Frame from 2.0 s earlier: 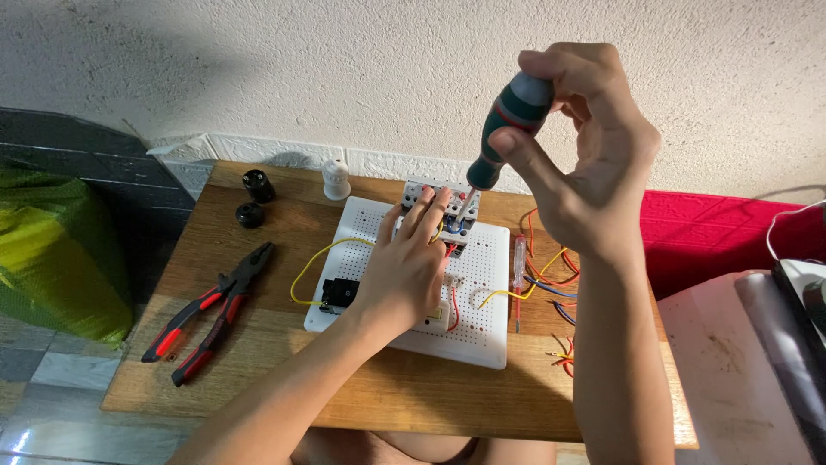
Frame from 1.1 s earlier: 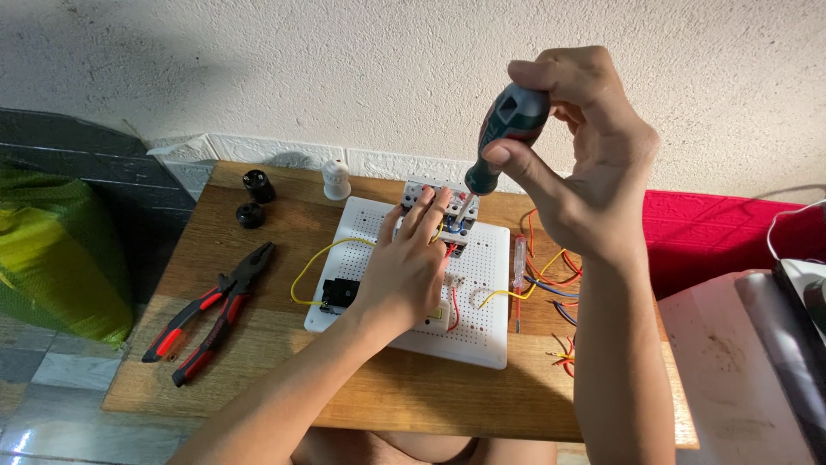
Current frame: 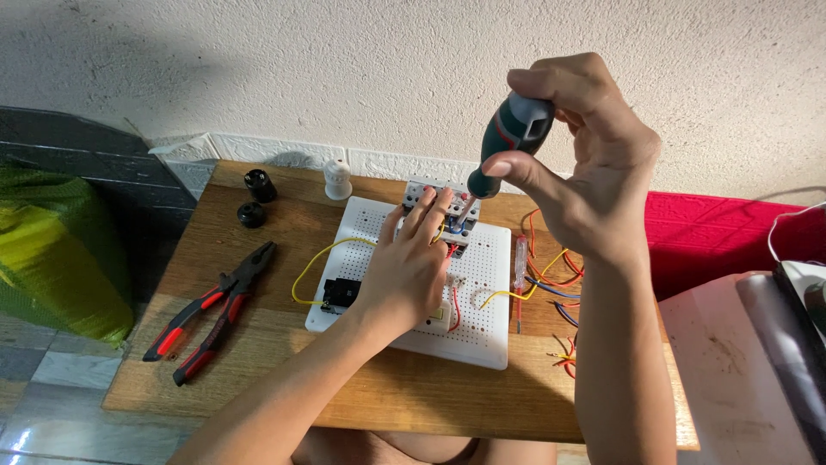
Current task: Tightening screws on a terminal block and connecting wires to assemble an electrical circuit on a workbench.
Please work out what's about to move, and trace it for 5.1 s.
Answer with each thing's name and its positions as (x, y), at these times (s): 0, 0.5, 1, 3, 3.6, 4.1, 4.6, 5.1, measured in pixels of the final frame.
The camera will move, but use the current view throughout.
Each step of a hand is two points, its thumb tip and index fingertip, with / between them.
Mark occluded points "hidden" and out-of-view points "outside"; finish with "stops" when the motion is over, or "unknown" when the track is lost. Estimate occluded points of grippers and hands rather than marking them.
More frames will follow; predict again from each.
green and gray screwdriver: (506, 146) (491, 150) (497, 148) (511, 146) (520, 137) stops
left hand: (445, 263)/(433, 267) (443, 263)/(430, 272) (441, 265)/(432, 270) (434, 252)/(431, 256) (435, 248)/(433, 248) (436, 254)/(438, 254) stops
right hand: (491, 163)/(517, 85) (490, 158)/(499, 86) (492, 156)/(511, 83) (532, 112)/(586, 92) (550, 122)/(554, 67) (525, 103)/(557, 60) (537, 113)/(561, 60) (538, 112)/(566, 67)

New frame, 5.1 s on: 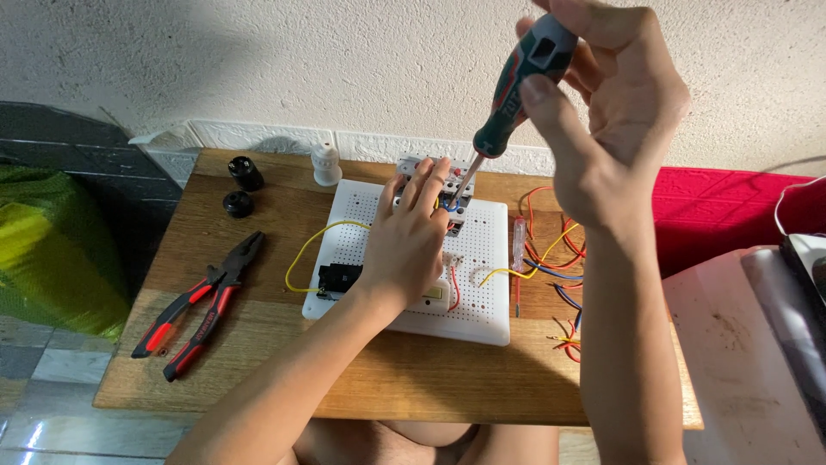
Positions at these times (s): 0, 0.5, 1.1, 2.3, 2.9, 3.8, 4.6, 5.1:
green and gray screwdriver: (511, 99) (514, 95) (514, 101) (507, 102) (504, 102) (507, 104) (489, 106) (503, 99)
right hand: (531, 76)/(561, 22) (525, 72)/(561, 23) (539, 75)/(563, 24) (519, 76)/(560, 24) (516, 95)/(550, 27) (468, 100)/(544, 27) (492, 105)/(521, 28) (494, 83)/(545, 13)

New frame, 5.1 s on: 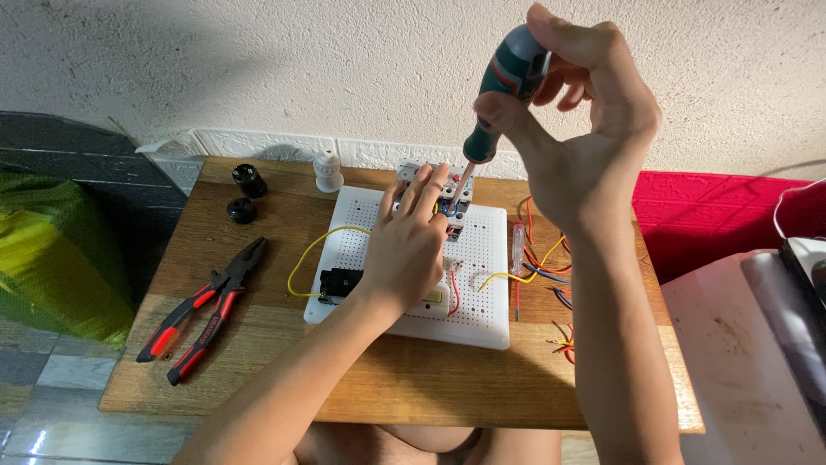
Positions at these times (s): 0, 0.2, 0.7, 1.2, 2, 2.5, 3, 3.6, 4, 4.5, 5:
green and gray screwdriver: (496, 107) (493, 104) (482, 108) (487, 110) (470, 111) (479, 113) (495, 100) (485, 106) (483, 110) (478, 111) (483, 117)
right hand: (487, 92)/(534, 25) (513, 84)/(533, 27) (496, 105)/(519, 31) (475, 100)/(519, 31) (476, 123)/(494, 33) (455, 119)/(505, 40) (512, 91)/(536, 24) (499, 102)/(517, 28) (470, 107)/(513, 36) (488, 106)/(510, 41) (456, 122)/(506, 49)

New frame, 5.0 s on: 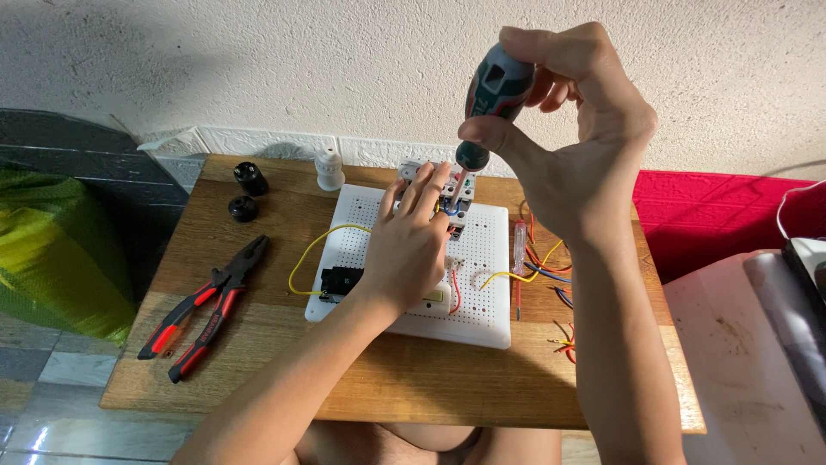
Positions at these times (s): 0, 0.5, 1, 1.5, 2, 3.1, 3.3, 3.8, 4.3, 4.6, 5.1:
right hand: (459, 119)/(511, 45) (475, 121)/(487, 50) (462, 117)/(503, 41) (499, 107)/(511, 37) (495, 107)/(511, 37) (523, 100)/(520, 30) (514, 97)/(518, 25) (501, 99)/(518, 28) (487, 94)/(531, 28) (498, 103)/(527, 24) (490, 106)/(526, 25)

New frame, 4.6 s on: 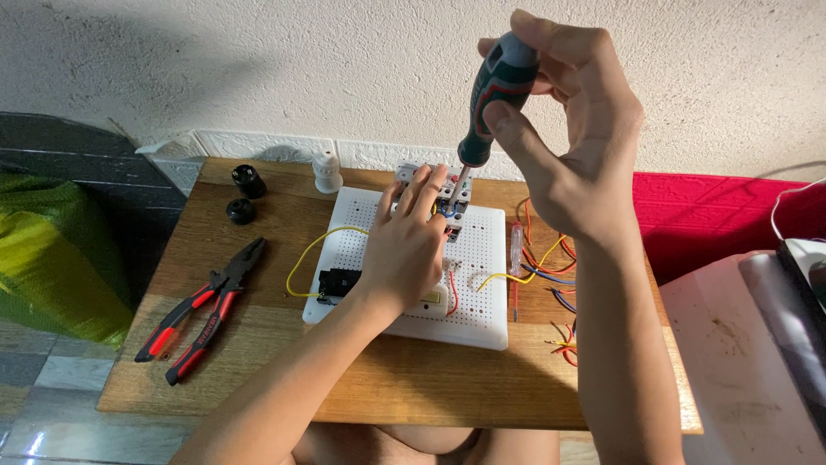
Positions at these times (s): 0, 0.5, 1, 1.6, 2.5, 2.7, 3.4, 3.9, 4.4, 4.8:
green and gray screwdriver: (489, 108) (487, 110) (490, 111) (479, 112) (480, 117) (480, 120) (474, 120) stops
right hand: (492, 106)/(519, 29) (484, 109)/(518, 29) (479, 108)/(521, 33) (478, 109)/(505, 38) (459, 123)/(506, 49) (448, 133)/(503, 52) (475, 121)/(502, 50) (462, 125)/(499, 52) (455, 124)/(500, 56) (473, 122)/(499, 57)

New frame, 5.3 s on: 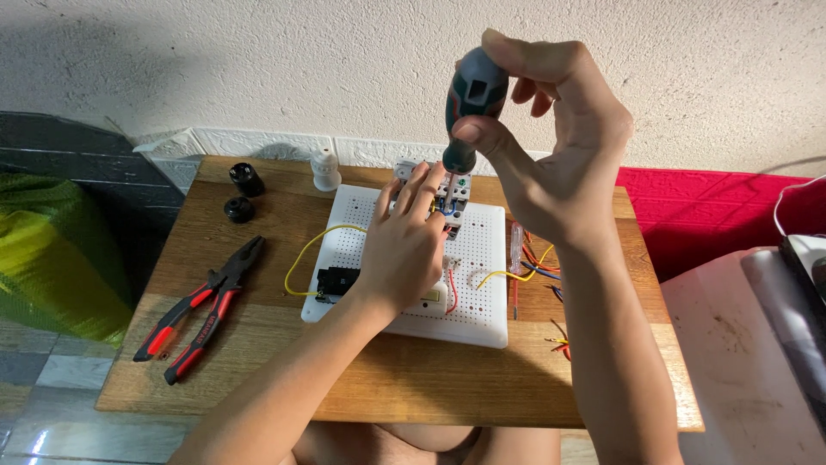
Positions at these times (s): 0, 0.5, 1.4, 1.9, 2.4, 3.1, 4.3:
right hand: (461, 119)/(496, 49) (452, 122)/(493, 54) (461, 127)/(499, 52) (445, 115)/(493, 53) (465, 121)/(498, 50) (434, 108)/(487, 46) (440, 113)/(488, 47)

